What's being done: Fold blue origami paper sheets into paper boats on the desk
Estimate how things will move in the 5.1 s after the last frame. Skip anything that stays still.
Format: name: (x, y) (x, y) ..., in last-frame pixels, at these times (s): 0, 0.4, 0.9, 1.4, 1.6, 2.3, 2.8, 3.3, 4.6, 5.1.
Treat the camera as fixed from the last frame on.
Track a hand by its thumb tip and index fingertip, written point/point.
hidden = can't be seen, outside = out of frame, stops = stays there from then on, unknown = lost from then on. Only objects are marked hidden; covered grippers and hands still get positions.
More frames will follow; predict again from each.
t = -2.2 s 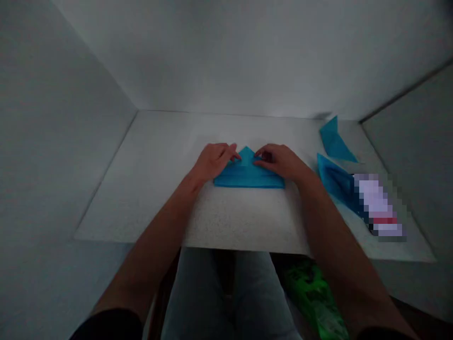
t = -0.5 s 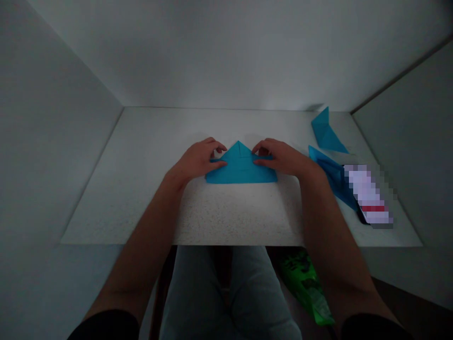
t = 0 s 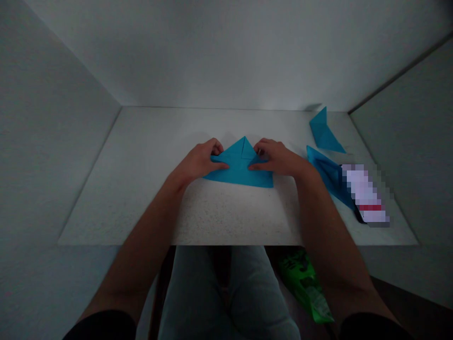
blue origami paper: (241, 165) (245, 148) (239, 158) (240, 166) (238, 168) (224, 165) (223, 166) (225, 162) (227, 170) (230, 170)
left hand: (227, 166)/(222, 153) (220, 153)/(224, 152) (220, 168)/(219, 167) (221, 157)/(216, 150) (222, 152)/(217, 151) (215, 144)/(208, 148) (223, 152)/(213, 149) (205, 142)/(211, 139) (210, 158)/(206, 153) (213, 163)/(204, 154)
right hand: (250, 168)/(253, 158) (265, 147)/(259, 146) (248, 160)/(242, 153) (244, 174)/(241, 151) (243, 175)/(236, 159) (247, 192)/(241, 178) (249, 188)/(239, 181) (245, 171)/(244, 167) (249, 167)/(247, 166) (249, 172)/(248, 161)

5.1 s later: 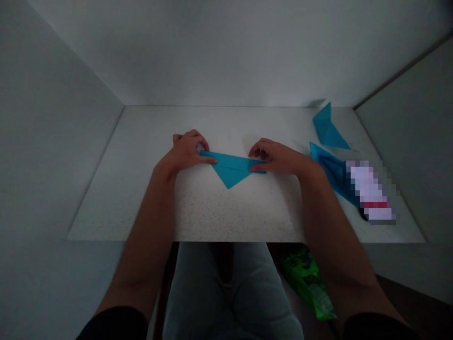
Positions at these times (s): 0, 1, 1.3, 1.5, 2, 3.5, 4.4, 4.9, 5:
blue origami paper: (231, 168) (240, 149) (240, 149) (240, 149) (239, 149) (240, 145) (239, 141) (234, 148) (235, 147)
left hand: (215, 161)/(206, 152) (207, 155)/(213, 156) (212, 154)/(213, 156) (215, 157)/(215, 151) (218, 161)/(218, 152) (232, 156)/(234, 146) (230, 142)/(235, 128) (220, 141)/(224, 134) (220, 141)/(222, 135)
right hand: (251, 170)/(250, 159) (268, 153)/(259, 155) (268, 149)/(259, 154) (265, 155)/(259, 153) (262, 161)/(259, 153) (256, 148)/(243, 137) (234, 148)/(238, 125) (252, 141)/(243, 128) (251, 143)/(244, 127)

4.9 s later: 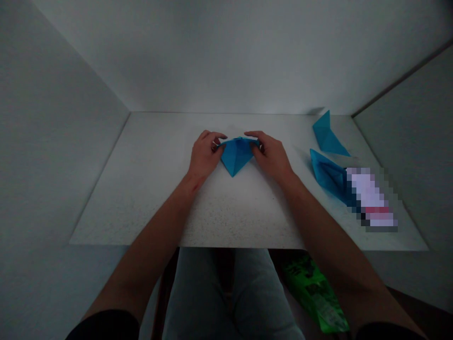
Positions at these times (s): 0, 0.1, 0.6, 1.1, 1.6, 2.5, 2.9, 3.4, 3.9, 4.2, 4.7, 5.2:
blue origami paper: (236, 154) (237, 153) (236, 143) (242, 141) (236, 148) (238, 136) (241, 138) (239, 144) (240, 141) (239, 145) (241, 145) (245, 138)
left hand: (222, 147)/(226, 140) (222, 147)/(224, 141) (219, 141)/(227, 134) (235, 156)/(231, 145) (238, 149)/(230, 138) (232, 154)/(226, 138) (231, 150)/(231, 138) (226, 138)/(226, 135) (230, 144)/(226, 140) (226, 137)/(224, 134) (225, 142)/(226, 133) (233, 149)/(226, 147)
right hand: (253, 147)/(244, 135) (252, 149)/(246, 134) (255, 137)/(250, 135) (249, 141)/(253, 136) (239, 158)/(246, 146) (251, 147)/(249, 132) (256, 145)/(255, 137) (257, 138)/(252, 139) (255, 141)/(256, 139) (256, 139)/(256, 135) (258, 137)/(258, 134) (262, 134)/(265, 127)

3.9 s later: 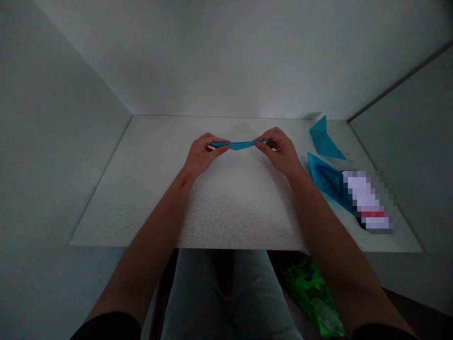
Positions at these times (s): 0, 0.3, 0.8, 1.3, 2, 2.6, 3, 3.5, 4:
blue origami paper: (240, 144) (238, 148) (241, 148) (244, 141) (236, 148) (236, 150) (239, 154) (238, 134) (240, 140)
left hand: (229, 147)/(226, 143) (225, 140)/(224, 137) (225, 145)/(226, 137) (233, 152)/(226, 150) (233, 151)/(233, 140) (240, 161)/(235, 142) (238, 145)/(235, 156) (211, 126)/(213, 129) (231, 143)/(220, 131)
right hand: (254, 144)/(255, 142) (255, 142)/(255, 138) (257, 141)/(257, 137) (261, 137)/(263, 131) (241, 157)/(239, 146) (241, 154)/(243, 142) (244, 147)/(248, 154) (264, 131)/(267, 139) (250, 144)/(260, 135)

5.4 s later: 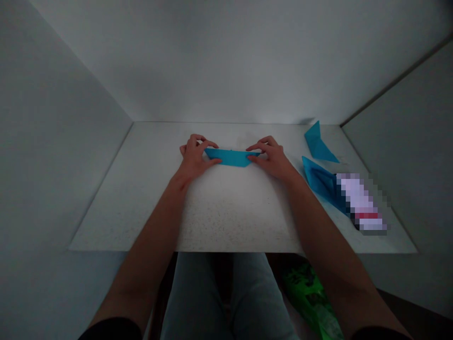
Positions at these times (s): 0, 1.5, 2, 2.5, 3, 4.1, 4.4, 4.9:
blue origami paper: (233, 158) (308, 151) stops
blue origami paper: (324, 184) (327, 179) (249, 147) (230, 162) (233, 152) (225, 159) (229, 155) (242, 158)
left hand: (218, 160)/(215, 149) (194, 135)/(203, 142) (225, 151)/(225, 147) (229, 151)/(226, 153) (235, 157)/(233, 147) (223, 147)/(224, 143) (220, 144)/(217, 136) (234, 162)/(232, 145)
right hand: (249, 156)/(247, 151) (324, 180)/(332, 173) (255, 145)/(261, 142) unknown

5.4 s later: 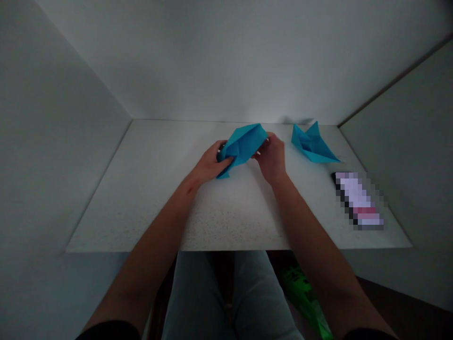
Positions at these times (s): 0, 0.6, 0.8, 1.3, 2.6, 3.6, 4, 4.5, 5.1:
blue origami paper: (242, 146) (237, 162) (232, 165) (236, 161) (238, 143) (242, 123) (246, 137) (227, 141) (188, 171)
left hand: (234, 161)/(231, 145) (228, 145)/(225, 144) (225, 148)/(227, 147) (231, 149)/(228, 148) (192, 129)/(192, 138) (224, 139)/(229, 141) (225, 139)/(227, 143) (184, 144)/(181, 155) (219, 181)/(212, 158)
right hand: (263, 136)/(254, 139) (244, 149)/(245, 156) (242, 154)/(246, 160) (242, 153)/(243, 160) (266, 134)/(259, 131) (255, 136)/(246, 135) (271, 136)/(257, 136) (272, 133)/(270, 139) (245, 147)/(248, 147)

